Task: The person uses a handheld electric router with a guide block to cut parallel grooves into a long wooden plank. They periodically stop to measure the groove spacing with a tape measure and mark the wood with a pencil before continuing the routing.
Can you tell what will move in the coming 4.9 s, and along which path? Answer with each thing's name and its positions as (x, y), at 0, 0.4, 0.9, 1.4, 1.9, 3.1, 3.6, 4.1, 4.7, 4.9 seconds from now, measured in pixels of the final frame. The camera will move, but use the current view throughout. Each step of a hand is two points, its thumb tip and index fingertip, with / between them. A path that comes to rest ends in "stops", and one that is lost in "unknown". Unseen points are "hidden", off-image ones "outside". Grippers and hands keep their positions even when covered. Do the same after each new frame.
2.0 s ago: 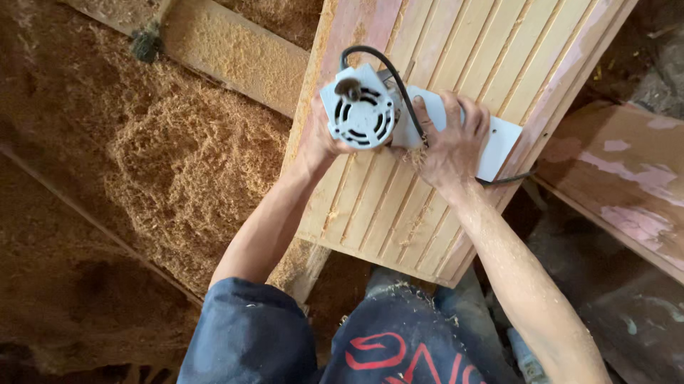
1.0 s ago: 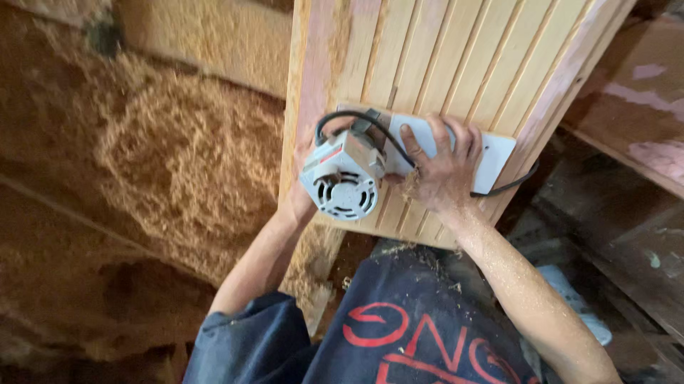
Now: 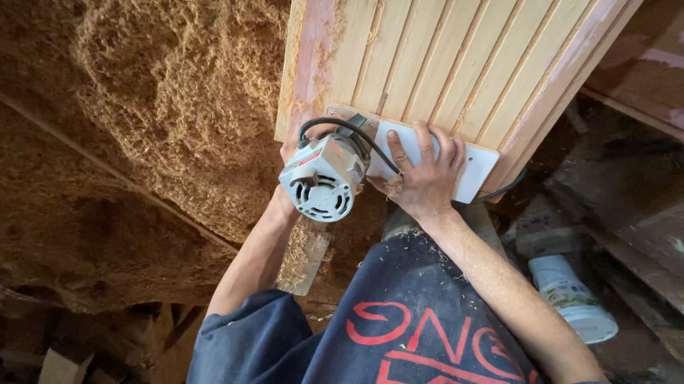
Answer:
grey electric router with white guide block: (344, 171) (339, 197) (337, 196) (341, 186) (352, 148) (375, 92) (384, 69) (399, 35) outside outside
left hand: (354, 182)/(341, 133) (352, 198)/(333, 160) (348, 196)/(331, 161) (343, 180)/(339, 161) (344, 145)/(340, 114) (379, 121)/(357, 67) (389, 94)/(380, 68) (404, 62)/(397, 18) outside outside
right hand: (369, 174)/(388, 130) (363, 194)/(380, 156) (360, 196)/(379, 158) (362, 192)/(380, 152) (371, 175)/(387, 130) (384, 132)/(410, 79) (394, 114)/(423, 52) (409, 88)/(439, 18) (426, 32)/outside (433, 12)/outside

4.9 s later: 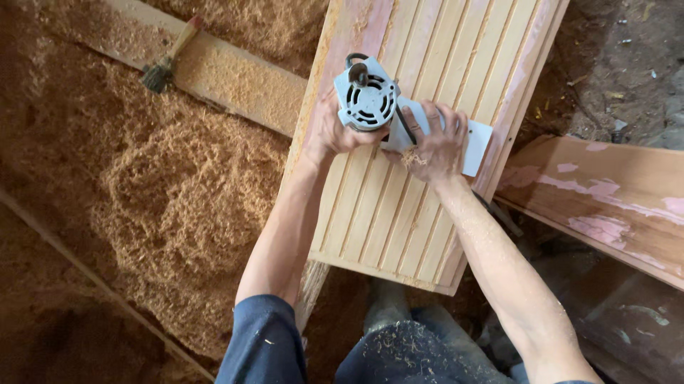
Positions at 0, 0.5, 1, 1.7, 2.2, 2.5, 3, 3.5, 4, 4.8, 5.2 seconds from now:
grey electric router with white guide block: (379, 109) (384, 86) (400, 39) outside outside outside outside outside outside outside outside
left hand: (384, 129)/(373, 93) (393, 109)/(391, 69) (408, 56)/(397, 20) outside outside outside outside outside outside outside outside
right hand: (383, 156)/(403, 110) (393, 138)/(409, 88) (405, 97)/(423, 43) (427, 43)/outside outside outside outside outside outside outside outside

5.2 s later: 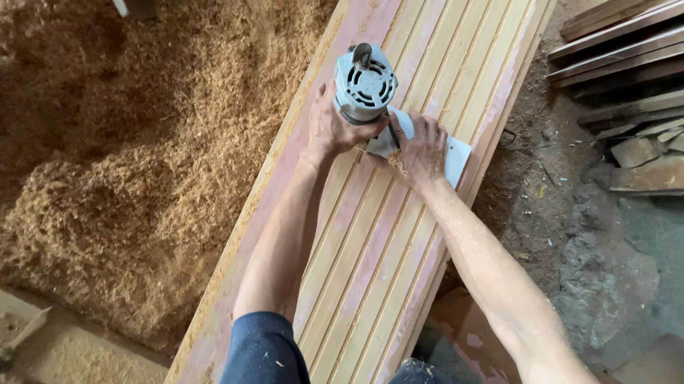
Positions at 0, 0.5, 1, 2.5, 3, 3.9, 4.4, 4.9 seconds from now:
grey electric router with white guide block: (372, 99) (388, 66) (410, 18) outside outside outside outside outside
left hand: (386, 124)/(359, 81) (401, 92)/(378, 48) (424, 42)/(400, 0) outside outside outside outside outside
right hand: (369, 162)/(390, 115) (383, 134)/(405, 87) (404, 92)/(424, 45) outside outside outside outside outside

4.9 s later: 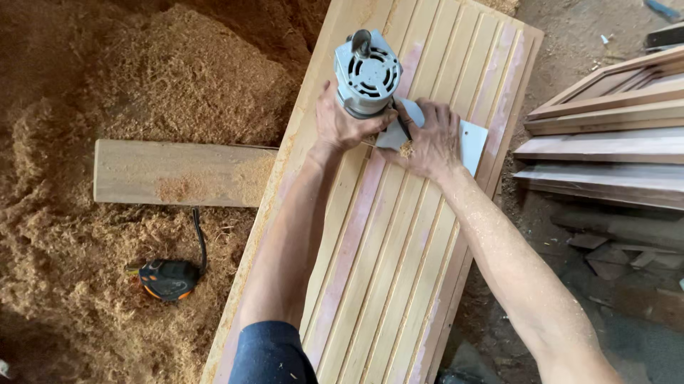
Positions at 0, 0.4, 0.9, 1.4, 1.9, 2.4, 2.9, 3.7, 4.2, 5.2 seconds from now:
grey electric router with white guide block: (374, 91) (395, 42) outside outside outside outside (664, 19) outside outside (393, 279)
left hand: (393, 117)/(359, 75) (404, 84)/(373, 48) (422, 38)/(398, 7) (432, 8)/outside outside outside (496, 145)/(437, 110) (360, 373)/(321, 314) outside/(302, 337) (190, 291)/(148, 296)
right hand: (380, 158)/(399, 103) (391, 131)/(409, 76) (403, 94)/(421, 40) (411, 71)/(433, 11) (425, 28)/outside (455, 1)/outside (450, 198)/(449, 134) outside/(367, 325) outside/(365, 342) (408, 195)/(393, 189)

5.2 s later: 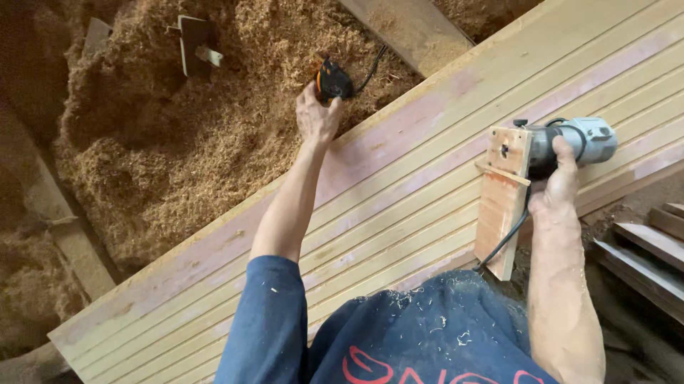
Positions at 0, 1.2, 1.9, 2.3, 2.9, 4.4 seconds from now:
grey electric router with white guide block: (545, 151) (390, 230) stops
black and orange tape measure: (333, 81) (333, 265) (391, 249) (389, 245) (384, 252) (242, 104)
left hand: (337, 98)/(310, 80) (338, 260)/(327, 258) (319, 162)/(322, 171) (320, 160)/(318, 154) (324, 166)/(317, 156) (327, 236)/(319, 225)
right hand: (559, 139)/(542, 132) (329, 285)/(328, 246) (383, 242)/(396, 242) (381, 238)/(395, 241) (375, 246)/(389, 248) (428, 187)/(428, 185)

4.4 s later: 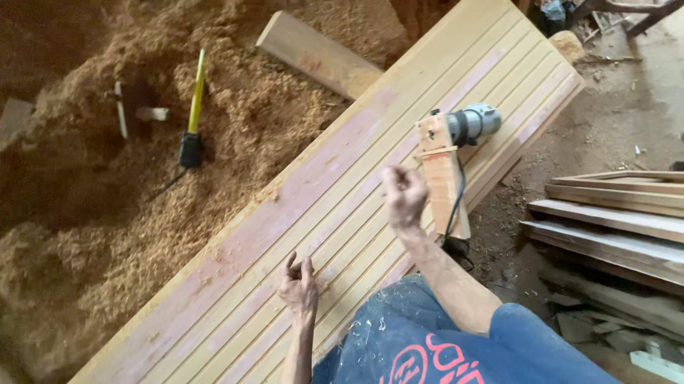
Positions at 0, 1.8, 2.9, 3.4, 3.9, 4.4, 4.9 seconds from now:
grey electric router with white guide block: (457, 132) (345, 285) outside outside outside outside outside
left hand: (306, 260)/(295, 253) outside outside outside outside outside outside
right hand: (389, 170)/(388, 171) (342, 300)/(356, 277) outside outside outside outside outside

